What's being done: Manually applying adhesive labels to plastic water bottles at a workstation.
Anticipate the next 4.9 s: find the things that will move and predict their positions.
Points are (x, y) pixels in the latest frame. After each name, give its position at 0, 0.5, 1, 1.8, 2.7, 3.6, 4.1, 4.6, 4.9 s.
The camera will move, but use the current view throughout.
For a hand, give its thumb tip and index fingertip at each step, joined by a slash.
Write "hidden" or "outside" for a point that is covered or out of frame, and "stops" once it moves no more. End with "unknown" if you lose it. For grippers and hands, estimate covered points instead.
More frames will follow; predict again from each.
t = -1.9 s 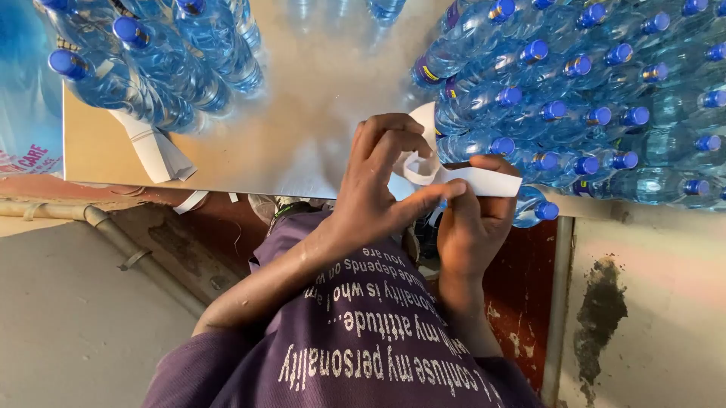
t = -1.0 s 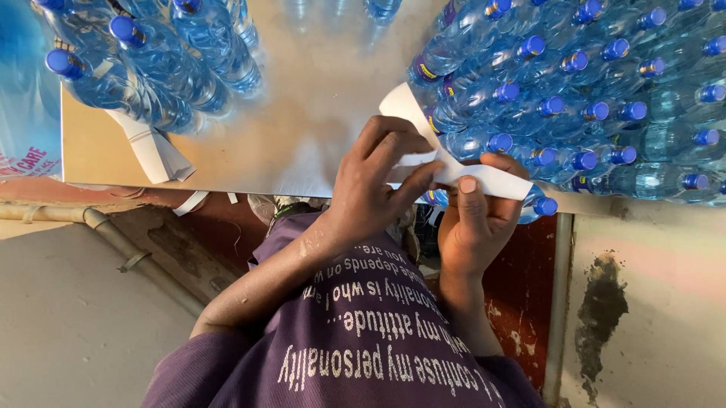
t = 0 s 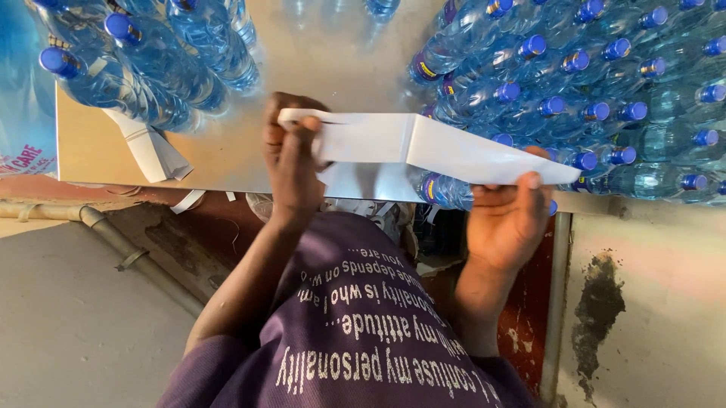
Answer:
purple bottle label: (482, 159) (464, 167) (369, 160) (373, 158) (343, 157) (320, 180) (321, 179) (321, 181) (307, 179)
white label backing strip: (352, 136) (378, 235) hidden hidden hidden hidden hidden hidden hidden
blue-capped water bottle: (217, 45) (217, 45) (217, 45) (217, 45) (333, 133) (334, 137) (334, 137) (331, 143) (321, 141)
left hand: (311, 123)/(306, 127) (365, 232)/(364, 214) (346, 133)/(353, 147) (250, 60)/(197, 47) (341, 154)/(324, 138) (308, 163)/(307, 170) (308, 163)/(307, 171) (300, 164)/(298, 170) (287, 160)/(286, 172)
right hand: (534, 180)/(533, 154) (484, 180)/(521, 152) (397, 200)/(413, 159) (437, 176)/(450, 169) (383, 167)/(388, 165) (360, 179)/(360, 184) (362, 178)/(361, 182) (353, 177)/(353, 181) (338, 173)/(334, 170)

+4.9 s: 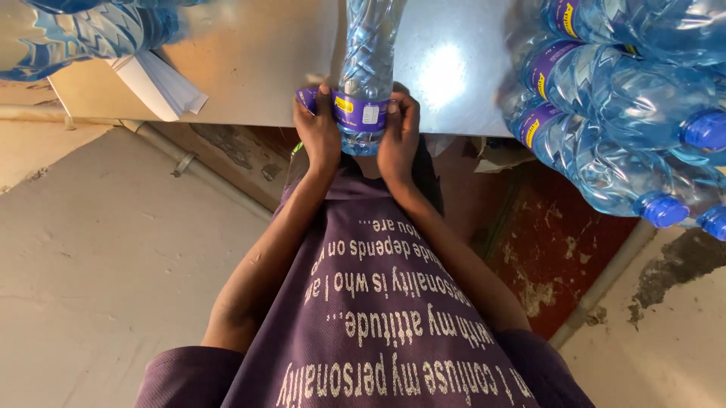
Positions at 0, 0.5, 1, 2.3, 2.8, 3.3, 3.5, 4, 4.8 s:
purple bottle label: (352, 111) (342, 109) (340, 107) (400, 242) hidden hidden hidden hidden hidden
blue-capped water bottle: (370, 57) (351, 58) (361, 57) (484, 192) (487, 152) outside outside outside outside
left hand: (323, 85)/(323, 100) (319, 90)/(328, 101) (321, 91)/(308, 92) (411, 246)/(422, 173) (464, 152)/(471, 80) (580, 2)/outside outside (435, 11)/outside (184, 66)/(170, 67)
right hand: (394, 103)/(388, 95) (386, 74)/(375, 63) (344, 46)/(367, 15) (478, 227)/(436, 139) (441, 186)/(522, 106) (464, 253)/(492, 200) (510, 282)/(523, 208) (638, 377)/(670, 297) (319, 235)/(306, 184)

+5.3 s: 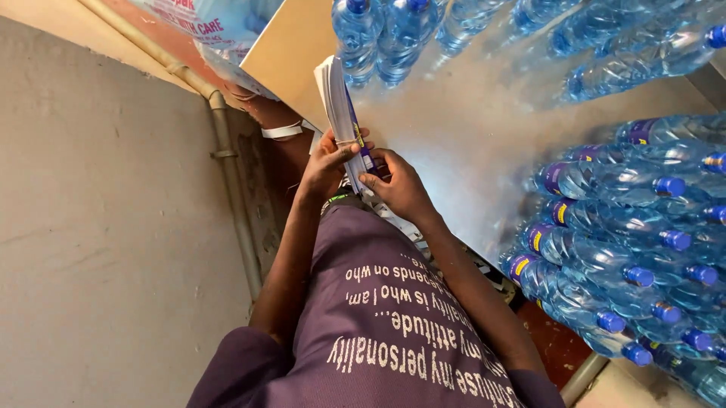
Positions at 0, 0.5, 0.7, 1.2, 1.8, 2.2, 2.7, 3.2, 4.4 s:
banded bundle of labels: (344, 127) (356, 135) (351, 134) (345, 140) (330, 129) (292, 64) (311, 74) (323, 81) (323, 81)
purple bottle label: hidden hidden hidden hidden (360, 186) (435, 175) (462, 178) (477, 180) (532, 262)
purple bottle label: hidden hidden hidden hidden hidden hidden hidden (465, 178) (592, 199)
left hand: (360, 147)/(354, 127) (364, 153)/(359, 140) (362, 155)/(356, 136) (363, 159)/(354, 140) (333, 118)/(334, 130) (297, 59)/(285, 66) (321, 92)/(292, 78) (336, 111)/(309, 82) (561, 241)/(555, 237)
right hand: (357, 174)/(368, 153) (371, 173)/(373, 162) (367, 167)/(369, 158) (370, 167)/(371, 160) (375, 209)/(372, 197) (448, 225)/(447, 211) (463, 206)/(468, 206) (489, 214)/(488, 213) (568, 274)/(560, 267)

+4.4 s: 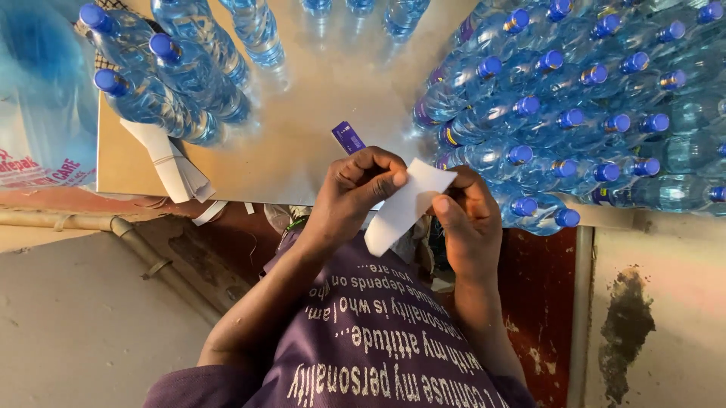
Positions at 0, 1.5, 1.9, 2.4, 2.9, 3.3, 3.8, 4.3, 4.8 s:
purple bottle label: (403, 206) (407, 165) (410, 165) (413, 165) (477, 116) (380, 163) (382, 169) (331, 177) (296, 179)
blue-capped water bottle: (205, 83) (205, 83) (205, 83) (205, 83) (205, 83) (205, 83) (205, 83) (257, 111) (302, 140)
left hand: (405, 176)/(404, 174) (399, 162)/(399, 151) (424, 173)/(415, 146) (318, 121)/(328, 131) (368, 219)/(373, 191) (372, 150)/(379, 146) (243, 113)/(188, 109) (286, 128)/(242, 103) (310, 178)/(300, 171)
right hand: (437, 197)/(434, 193) (418, 194)/(424, 156) (406, 163)/(409, 164) (452, 155)/(451, 155) (496, 200)/(506, 185) (421, 225)/(435, 167) (422, 165)/(424, 160) (385, 172)/(389, 168) (337, 170)/(340, 173)

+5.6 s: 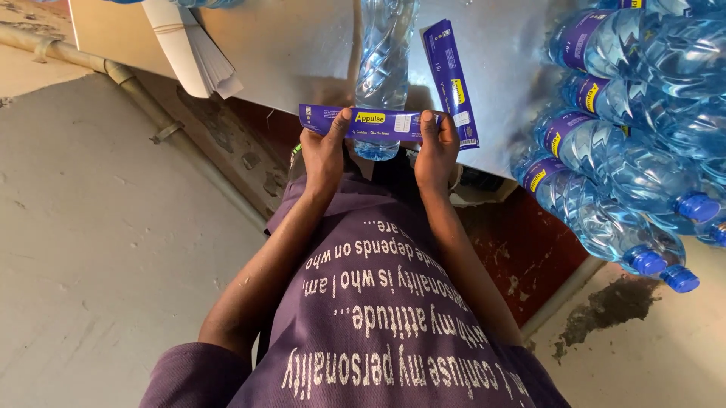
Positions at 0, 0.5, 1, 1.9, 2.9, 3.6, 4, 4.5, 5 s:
purple bottle label: (368, 121) (365, 119) (343, 120) (369, 146) hidden hidden hidden hidden hidden
blue-capped water bottle: (383, 62) (380, 62) (354, 70) (390, 90) (585, 150) (595, 153) stops
purple bottle label: (451, 84) (451, 84) (451, 84) (451, 84) (451, 84) (444, 81) (423, 95) (470, 88) (484, 250)
purple bottle label: hidden hidden hidden hidden hidden hidden hidden (468, 147) outside
left hand: (354, 108)/(352, 110) (349, 106)/(346, 117) (327, 108)/(333, 113) (341, 119)/(346, 119) (532, 140)/(561, 74) (426, 81)/(425, 42) (426, 72)/(424, 66) (445, 124)/(442, 114) (521, 220)/(518, 196)
right hand: (424, 109)/(413, 121) (408, 107)/(402, 111) (384, 98)/(368, 99) (407, 71)/(369, 52) (545, 169)/(600, 151) (463, 122)/(464, 120) (454, 90)/(453, 86) (468, 97)/(472, 86) (537, 229)/(529, 210)

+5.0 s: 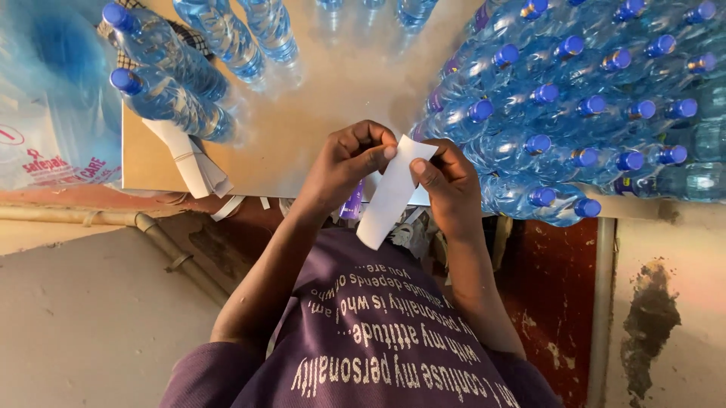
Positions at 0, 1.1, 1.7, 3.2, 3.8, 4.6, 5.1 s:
purple bottle label: (392, 190) (390, 199) (411, 158) (457, 209) (327, 148) (375, 112) (377, 173)
white label backing strip: hidden hidden (389, 148) hidden (411, 233) hidden hidden
left hand: (396, 152)/(396, 147) (392, 153)/(393, 151) (387, 144)/(375, 146) (460, 203)/(456, 192) (298, 118)/(287, 120) (345, 126)/(325, 109) (309, 21)/(271, 9)
right hand: (417, 162)/(412, 159) (418, 182)/(416, 179) (430, 168)/(429, 173) (457, 213)/(458, 195) (408, 254)/(418, 240) (426, 149)/(433, 140) (431, 172)/(434, 170)

